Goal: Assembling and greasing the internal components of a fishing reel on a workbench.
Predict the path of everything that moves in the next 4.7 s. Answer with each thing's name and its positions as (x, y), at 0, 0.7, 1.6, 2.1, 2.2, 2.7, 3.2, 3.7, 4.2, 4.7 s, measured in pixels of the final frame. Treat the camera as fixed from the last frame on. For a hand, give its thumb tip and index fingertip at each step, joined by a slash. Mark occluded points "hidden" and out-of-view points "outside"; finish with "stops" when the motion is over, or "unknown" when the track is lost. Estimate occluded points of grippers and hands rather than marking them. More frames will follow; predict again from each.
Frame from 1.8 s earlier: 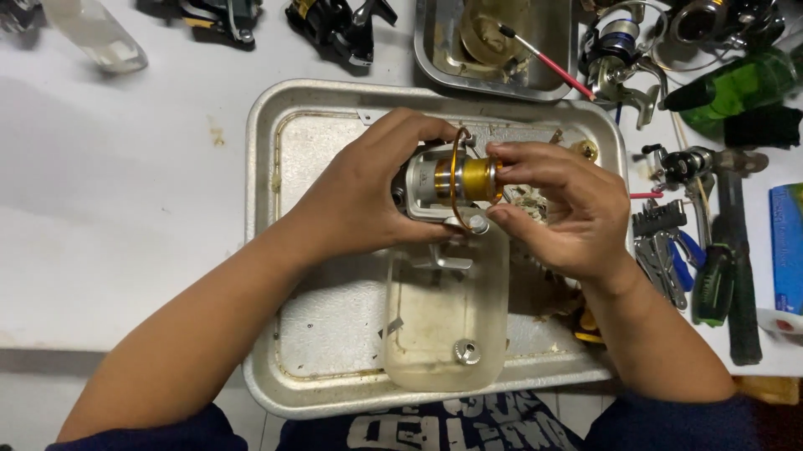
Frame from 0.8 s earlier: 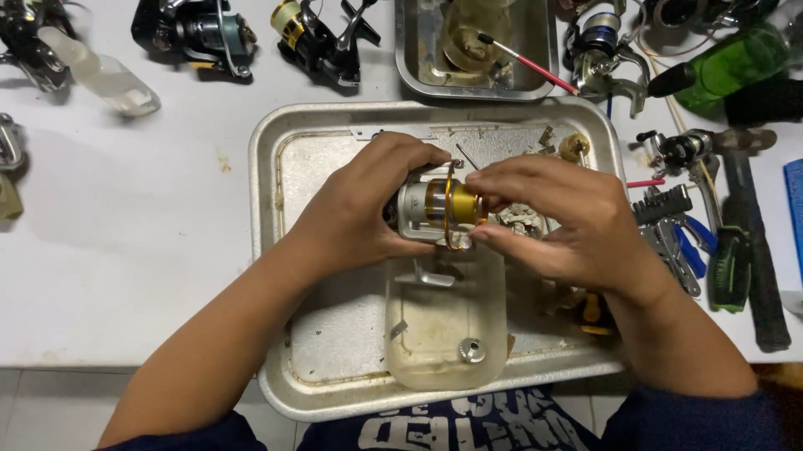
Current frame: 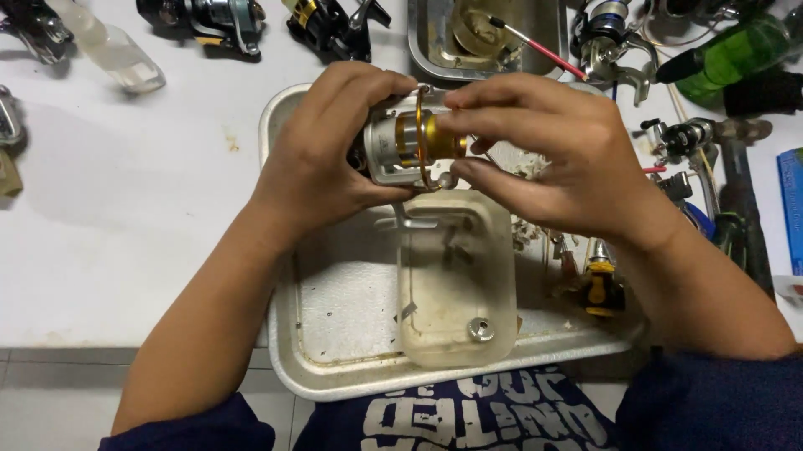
silver fishing reel body: (380, 142) (377, 140) (396, 152) (386, 145) (389, 147) (388, 148) (388, 145) (395, 142) (396, 146) (400, 151)
gold reel spool: (430, 137) (425, 133) (442, 146) (431, 142) (435, 145) (433, 143) (432, 140) (458, 121) (543, 94) (536, 108)
left hand: (429, 182)/(411, 86) (426, 170)/(400, 80) (418, 183)/(413, 93) (423, 182)/(399, 89) (423, 182)/(403, 94) (420, 180)/(404, 96) (422, 182)/(401, 90) (430, 194)/(400, 83) (439, 205)/(402, 86) (444, 211)/(407, 92)
right hand: (457, 159)/(446, 125) (456, 144)/(446, 98) (462, 142)/(455, 126) (458, 172)/(448, 143) (457, 165)/(451, 130) (455, 170)/(446, 136) (445, 167)/(446, 115) (474, 142)/(494, 95) (576, 83)/(550, 53) (569, 94)/(534, 69)

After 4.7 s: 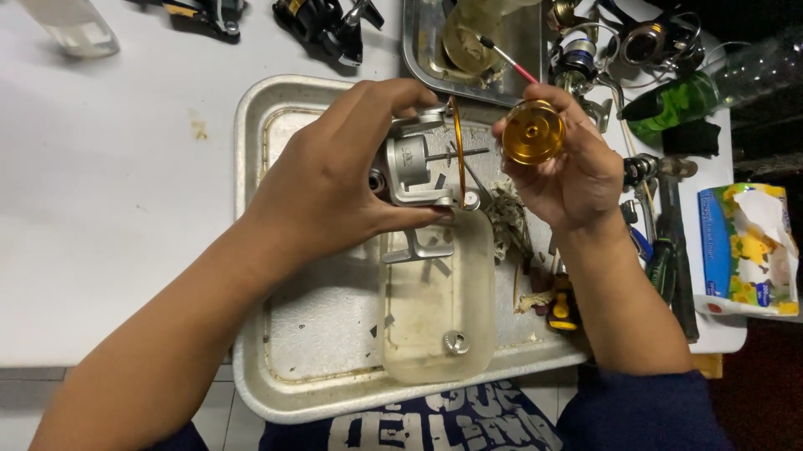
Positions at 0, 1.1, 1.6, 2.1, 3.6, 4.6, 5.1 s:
silver fishing reel body: (408, 163) (413, 163) (414, 164) (413, 163) (416, 177) (257, 40) (292, 66)
gold reel spool: (532, 133) (487, 147) (485, 147) (479, 150) (463, 176) outside (329, 12)
left hand: (444, 226)/(426, 104) (442, 220)/(427, 104) (438, 221)/(428, 108) (439, 216)/(426, 111) (441, 225)/(436, 127) (314, 65)/outside (346, 103)/outside
right hand: (566, 124)/(532, 95) (516, 144)/(502, 110) (516, 150)/(505, 112) (503, 175)/(506, 126) (495, 213)/(497, 171) (420, 172)/(415, 159) (402, 153)/(396, 138)

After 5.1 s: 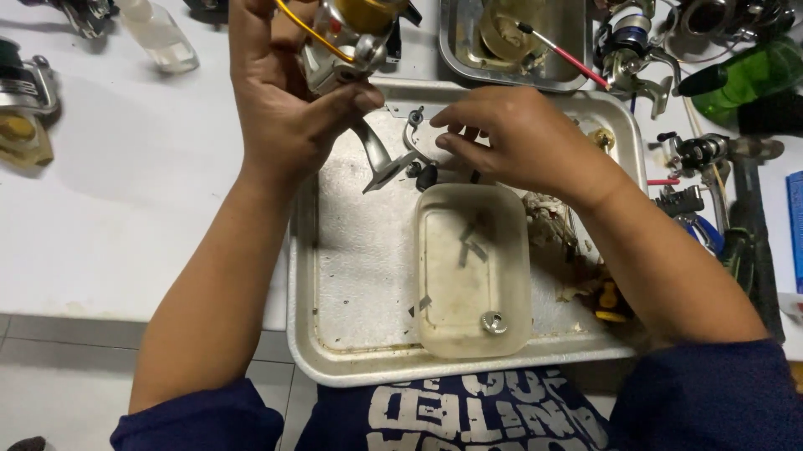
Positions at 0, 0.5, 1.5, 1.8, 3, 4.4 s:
silver fishing reel body: (336, 63) (397, 132) (416, 150) (418, 150) (417, 145) (416, 140)
gold reel spool: (366, 13) (436, 96) (456, 122) (454, 115) (453, 108) (443, 106)
left hand: (382, 93)/(307, 3) (406, 102)/(405, 80) (431, 114)/(431, 116) (422, 89)/(436, 120) (424, 91)/(434, 115) (410, 76)/(448, 95)
right hand: (439, 141)/(434, 127) (468, 126)/(443, 67) (474, 81)/(472, 78) (481, 123)/(455, 78) (478, 124)/(453, 70) (446, 80)/(441, 85)

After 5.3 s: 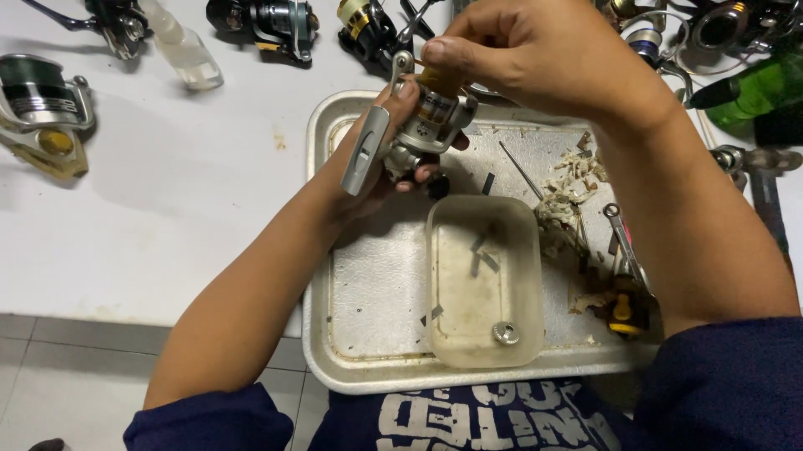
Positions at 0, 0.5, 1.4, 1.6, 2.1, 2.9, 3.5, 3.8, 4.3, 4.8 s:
silver fishing reel body: (424, 134) (415, 136) (427, 146) (424, 148) (384, 89) (366, 85) (374, 98) (347, 105) (390, 126) (414, 147)
gold reel spool: (439, 90) (441, 86) (455, 105) (451, 105) (397, 45) (369, 56) (375, 63) (396, 81) (429, 109) (460, 135)
left hand: (418, 84)/(450, 97) (400, 74)/(470, 120) (413, 91)/(463, 121) (416, 97)/(449, 90) (372, 60)/(382, 36) (342, 43)/(369, 50) (368, 71)/(380, 77) (314, 72)/(342, 82) (393, 111)/(400, 98) (455, 176)/(449, 130)
right hand: (427, 52)/(435, 75) (464, 72)/(427, 50) (468, 81)/(452, 67) (472, 106)/(445, 65) (458, 131)/(454, 120) (436, 135)/(435, 130) (563, 218)/(557, 203) (550, 265)/(542, 244) (515, 321)/(532, 317) (501, 323)/(510, 327)

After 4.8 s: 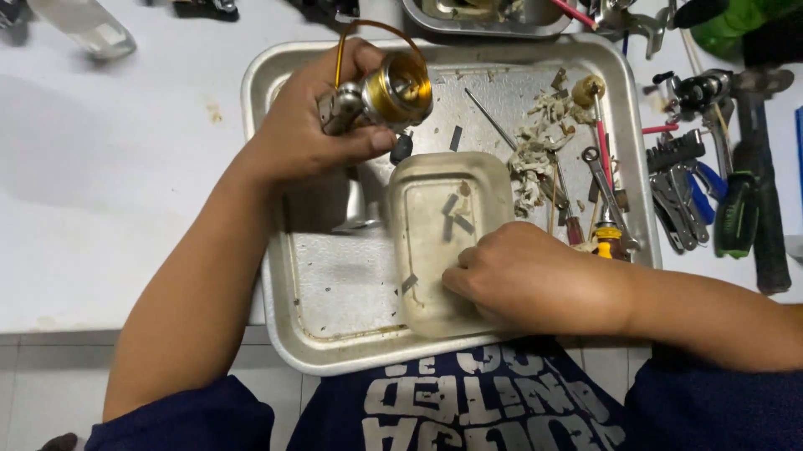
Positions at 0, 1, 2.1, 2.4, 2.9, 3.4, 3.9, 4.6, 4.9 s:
silver fishing reel body: (345, 110) (394, 138) (401, 144) (402, 144) (410, 158) (408, 163) (412, 173) (445, 126) (486, 56)
gold reel spool: (397, 90) (449, 136) (457, 137) (455, 136) (459, 142) (457, 154) (462, 157) (502, 121) (548, 50)
silver drag knob: hidden (519, 110) (489, 131) (487, 135) (480, 143) (480, 155) (483, 160) (521, 123) (571, 59)
left hand: (396, 141)/(385, 85) (439, 173)/(427, 122) (446, 175)/(435, 127) (446, 174)/(434, 126) (438, 188)/(433, 125) (434, 194)/(429, 134) (433, 194)/(434, 138) (465, 156)/(473, 92) (504, 97)/(523, 17)
right hand: (472, 293)/(482, 296) (536, 113)/(528, 88) (498, 139)/(496, 115) (498, 140)/(499, 122) (487, 153)/(491, 130) (486, 169)/(491, 142) (495, 160)/(493, 133) (528, 141)/(540, 92) (581, 84)/(591, 18)

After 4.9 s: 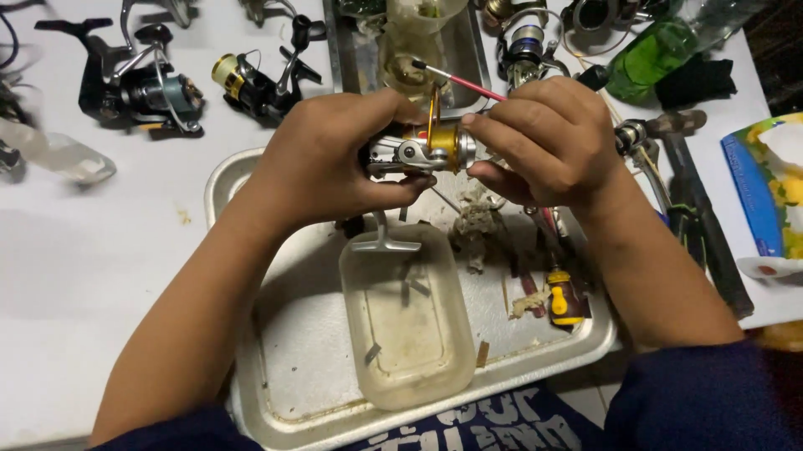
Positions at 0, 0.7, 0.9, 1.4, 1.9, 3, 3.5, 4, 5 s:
silver fishing reel body: (394, 154) (399, 135) (398, 139) (380, 130) (391, 143) (404, 169) (403, 166) (394, 138) (395, 146)
gold reel spool: (444, 144) (449, 133) (443, 133) (417, 119) (434, 129) (448, 153) (446, 154) (445, 136) (443, 146)
silver drag knob: (467, 148) (470, 133) (462, 133) (433, 115) (449, 127) (467, 153) (464, 153) (463, 136) (464, 147)
left hand: (418, 182)/(415, 124) (423, 167)/(426, 107) (420, 169)/(418, 112) (406, 154)/(394, 102) (413, 162)/(404, 111) (423, 183)/(414, 128) (419, 178)/(414, 131) (416, 159)/(415, 115) (424, 157)/(421, 122)
right hand: (469, 173)/(469, 120) (468, 151)/(479, 106) (466, 140)/(476, 128) (440, 120)/(436, 98) (456, 137)/(453, 108) (481, 144)/(470, 184) (472, 159)/(471, 147) (463, 148)/(457, 115) (472, 150)/(475, 128)

